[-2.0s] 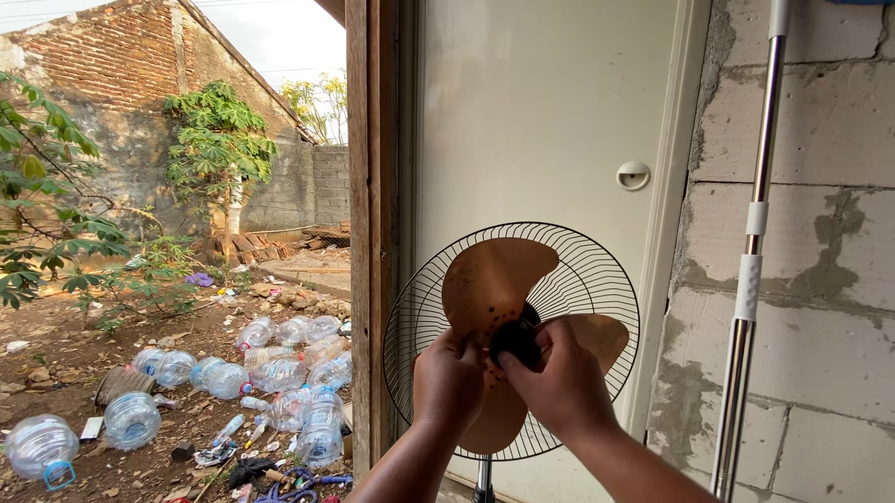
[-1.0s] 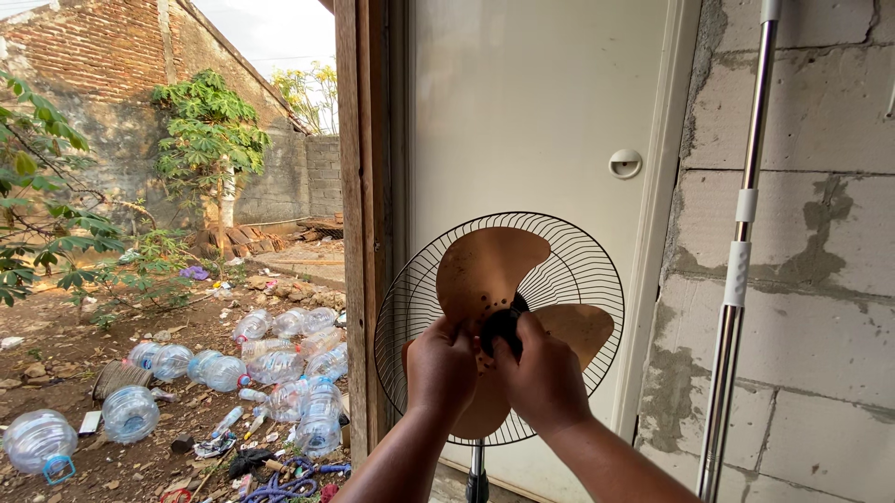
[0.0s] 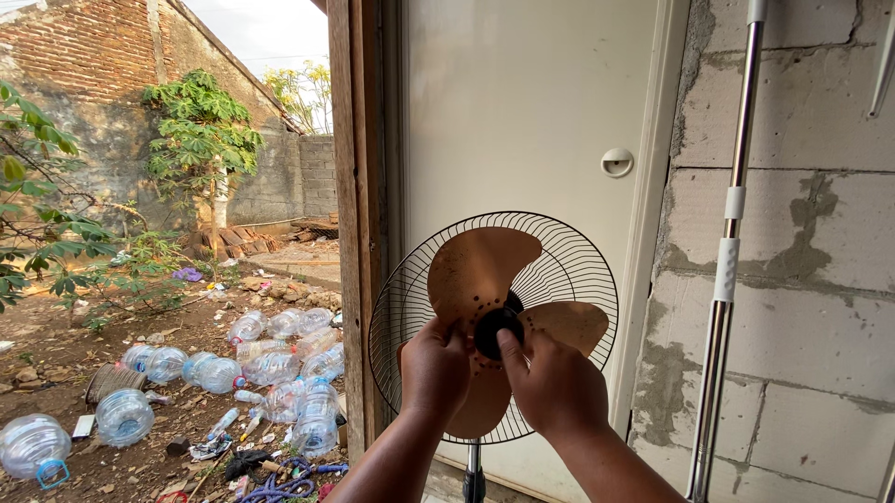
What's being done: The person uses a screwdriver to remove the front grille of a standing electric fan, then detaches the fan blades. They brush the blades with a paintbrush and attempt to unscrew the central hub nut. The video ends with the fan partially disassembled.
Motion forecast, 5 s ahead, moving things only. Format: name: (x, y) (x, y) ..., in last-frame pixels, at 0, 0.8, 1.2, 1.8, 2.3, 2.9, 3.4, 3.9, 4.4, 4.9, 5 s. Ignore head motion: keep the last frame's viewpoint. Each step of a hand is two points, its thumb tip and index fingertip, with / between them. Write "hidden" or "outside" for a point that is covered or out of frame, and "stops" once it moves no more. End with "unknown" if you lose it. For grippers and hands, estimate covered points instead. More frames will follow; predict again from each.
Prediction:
left hand: (461, 323)/(471, 327) (457, 323)/(467, 324) (457, 323)/(467, 323) (456, 323)/(468, 322) (461, 325)/(470, 324) (465, 317)/(473, 315) (463, 321)/(470, 319) (495, 346)/(446, 303) (504, 351)/(466, 331) (508, 344)/(481, 321) (509, 344)/(484, 322)
right hand: (502, 341)/(521, 348) (484, 360)/(515, 335) (488, 356)/(510, 331) (531, 356)/(540, 345) (498, 357)/(512, 318) (500, 349)/(513, 322) (500, 351)/(513, 328) (551, 340)/(552, 319) (547, 347)/(541, 329) (541, 338)/(533, 334) (540, 338)/(533, 335)

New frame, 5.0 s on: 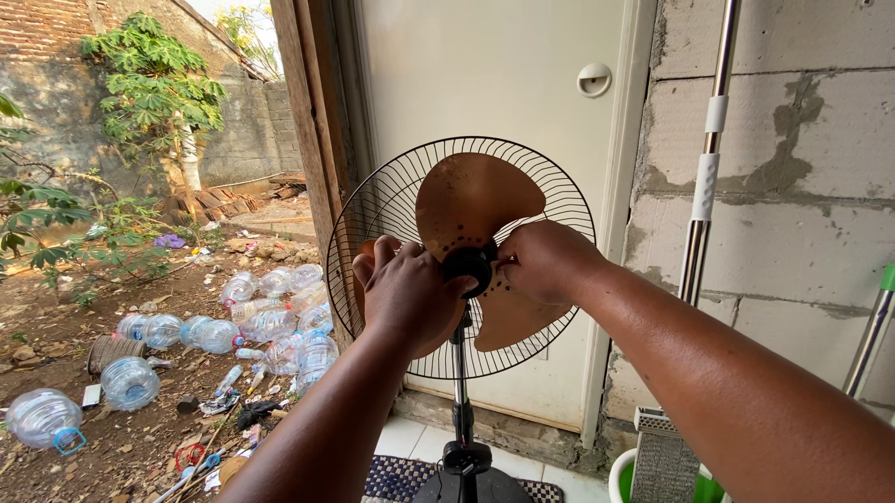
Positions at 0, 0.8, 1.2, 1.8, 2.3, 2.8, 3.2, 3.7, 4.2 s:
copper three-blade fan propeller: (466, 271) (462, 278) (465, 279) (467, 288) (469, 292) (463, 286) (467, 287) (471, 290) (502, 389)
left hand: (474, 281)/(450, 262) (466, 286)/(437, 266) (467, 287)/(444, 277) (463, 301)/(438, 296) (465, 308)/(437, 306) (453, 312)/(429, 290) (425, 335)/(438, 268) (430, 364)/(431, 278) (461, 427)/(475, 404)
right hand: (508, 273)/(501, 272) (503, 279)/(499, 278) (504, 279)/(502, 281) (503, 294)/(498, 287) (508, 298)/(506, 290) (499, 306)/(493, 282) (505, 299)/(494, 271) (511, 305)/(494, 280) (537, 383)/(515, 358)

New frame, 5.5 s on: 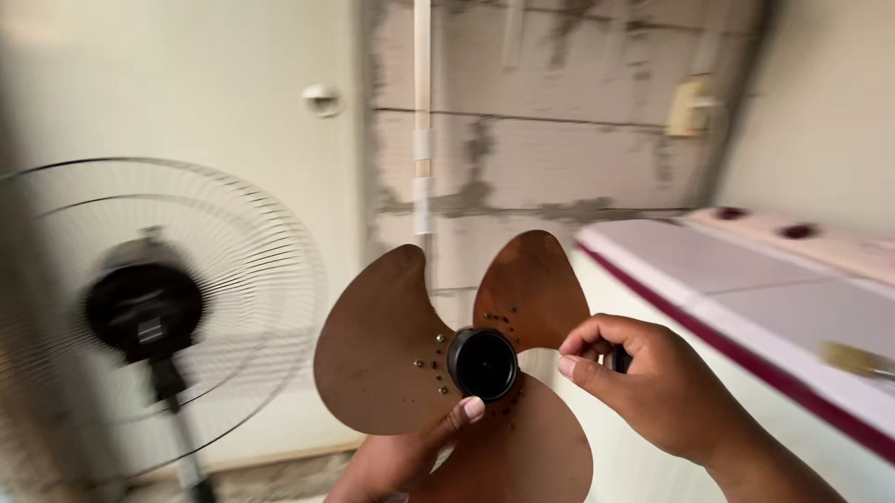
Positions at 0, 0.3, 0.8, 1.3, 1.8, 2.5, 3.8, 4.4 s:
copper three-blade fan propeller: (482, 365) (612, 358) (468, 368) outside outside outside stops
red-handled paintbrush: (867, 363) (867, 363) (867, 363) outside outside outside outside outside
small black hub nut: (620, 359) (887, 335) hidden hidden hidden hidden hidden hidden
left hand: (478, 400)/(471, 368) (604, 392)/(578, 343) (457, 407)/(444, 366) outside outside outside outside outside
right hand: (562, 363)/(567, 367) (819, 345)/(827, 343) unknown

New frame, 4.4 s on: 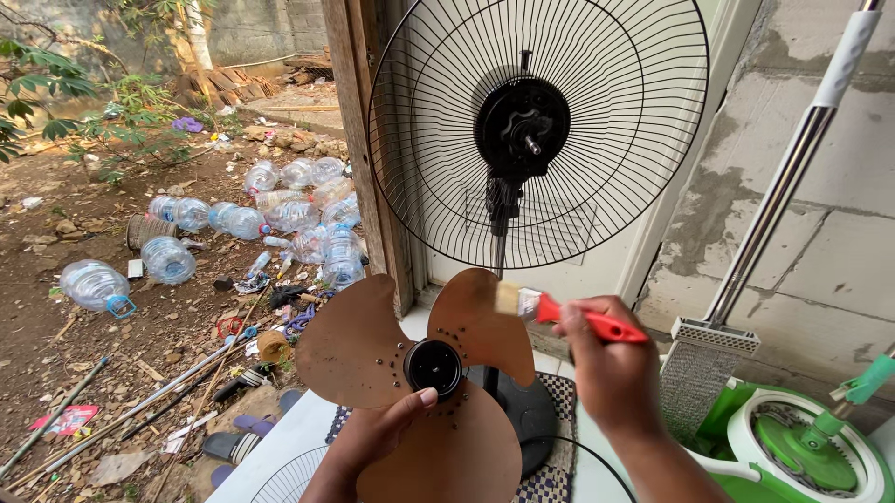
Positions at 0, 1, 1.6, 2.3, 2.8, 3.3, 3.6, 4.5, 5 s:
copper three-blade fan propeller: (434, 369) (428, 364) (417, 370) (420, 382) (426, 387) (441, 386) (440, 376) stops
red-handled paintbrush: (566, 314) (573, 328) (602, 351) (641, 352) (600, 345) (637, 326) (634, 319) (564, 304) (620, 307)
left hand: (427, 392)/(422, 399) (427, 390)/(421, 385) (414, 395)/(407, 388) (417, 410)/(408, 418) (421, 411)/(410, 421) (435, 411)/(425, 419) (436, 401)/(428, 405) stops
right hand: (556, 318)/(551, 323) (540, 347)/(538, 360) (549, 347)/(549, 361) (557, 345)/(553, 353) (552, 340)/(550, 348) (565, 337)/(560, 339) (568, 321)/(565, 325) (552, 298)/(551, 304) (583, 288)/(581, 297)

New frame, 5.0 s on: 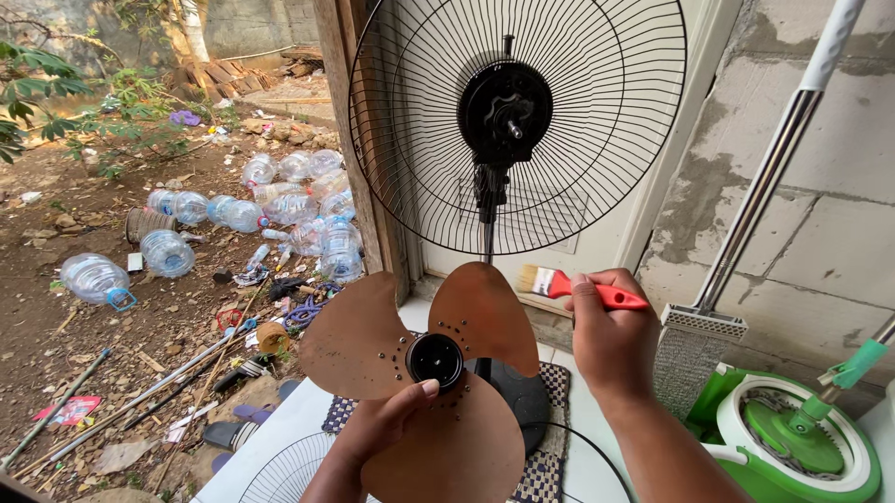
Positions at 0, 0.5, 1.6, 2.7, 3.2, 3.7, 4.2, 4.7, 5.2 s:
copper three-blade fan propeller: (435, 361) (438, 354) (486, 233) (487, 230) (494, 237) (500, 239) (526, 228) (556, 251) (556, 295)
red-handled paintbrush: (576, 288) (552, 284) (700, 159) (672, 145) (755, 128) (723, 177) (626, 227) (658, 148) (627, 245)
small black hub nut: hidden (567, 322) hidden (680, 213) (742, 200) (699, 234) (659, 265) (668, 280) (676, 297)
left hand: (427, 385)/(424, 396) (435, 375)/(435, 377) (479, 263)/(485, 243) (480, 263)/(468, 272) (484, 267)/(485, 245) (497, 270)/(501, 241) (534, 258)/(535, 238) (549, 281)/(555, 261) (544, 319)/(557, 290)
right hand: (571, 277)/(570, 286) (569, 275)/(554, 277) (721, 142)/(700, 152) (715, 145)/(692, 151) (758, 124)/(737, 124) (712, 170)/(698, 177) (666, 198)/(655, 217) (656, 167)/(643, 162) (651, 237)/(636, 246)

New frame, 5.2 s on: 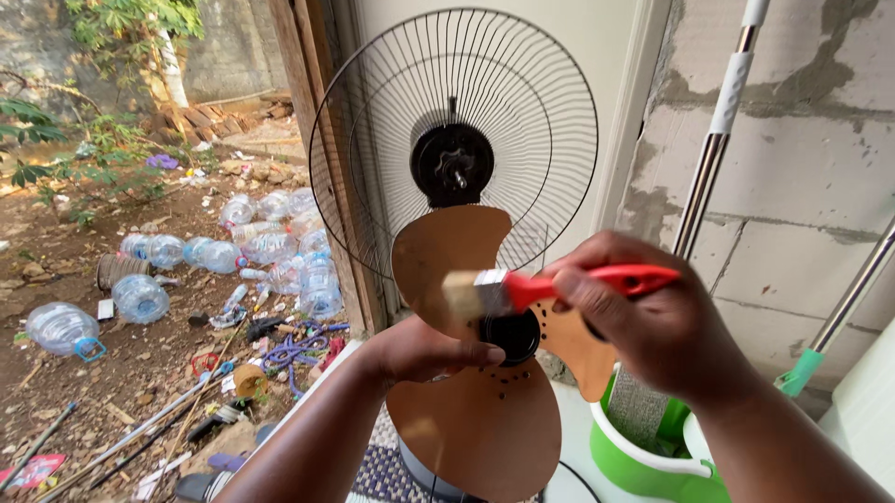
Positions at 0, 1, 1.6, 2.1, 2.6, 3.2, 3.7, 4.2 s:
copper three-blade fan propeller: (508, 333) (504, 461) (501, 450) (496, 444) (504, 471) (502, 490) stops
red-handled paintbrush: (552, 286) (497, 431) (504, 406) (510, 379) (487, 389) (500, 366) (482, 380) (475, 388)
small black hub nut: (594, 328) hidden (536, 443) hidden hidden (524, 398) hidden hidden
left hand: (497, 355)/(510, 328) (492, 481)/(507, 449) (489, 472)/(504, 444) (484, 466)/(500, 438) (485, 486)/(503, 459) outside/(506, 481) outside/(505, 487) outside/(507, 490)
right hand: (569, 279)/(561, 287) (506, 417)/(502, 416) (511, 403)/(509, 405) (512, 379)/(517, 382) (489, 382)/(489, 387) (502, 362)/(498, 371) (492, 374)/(491, 381) (488, 376)/(483, 385)

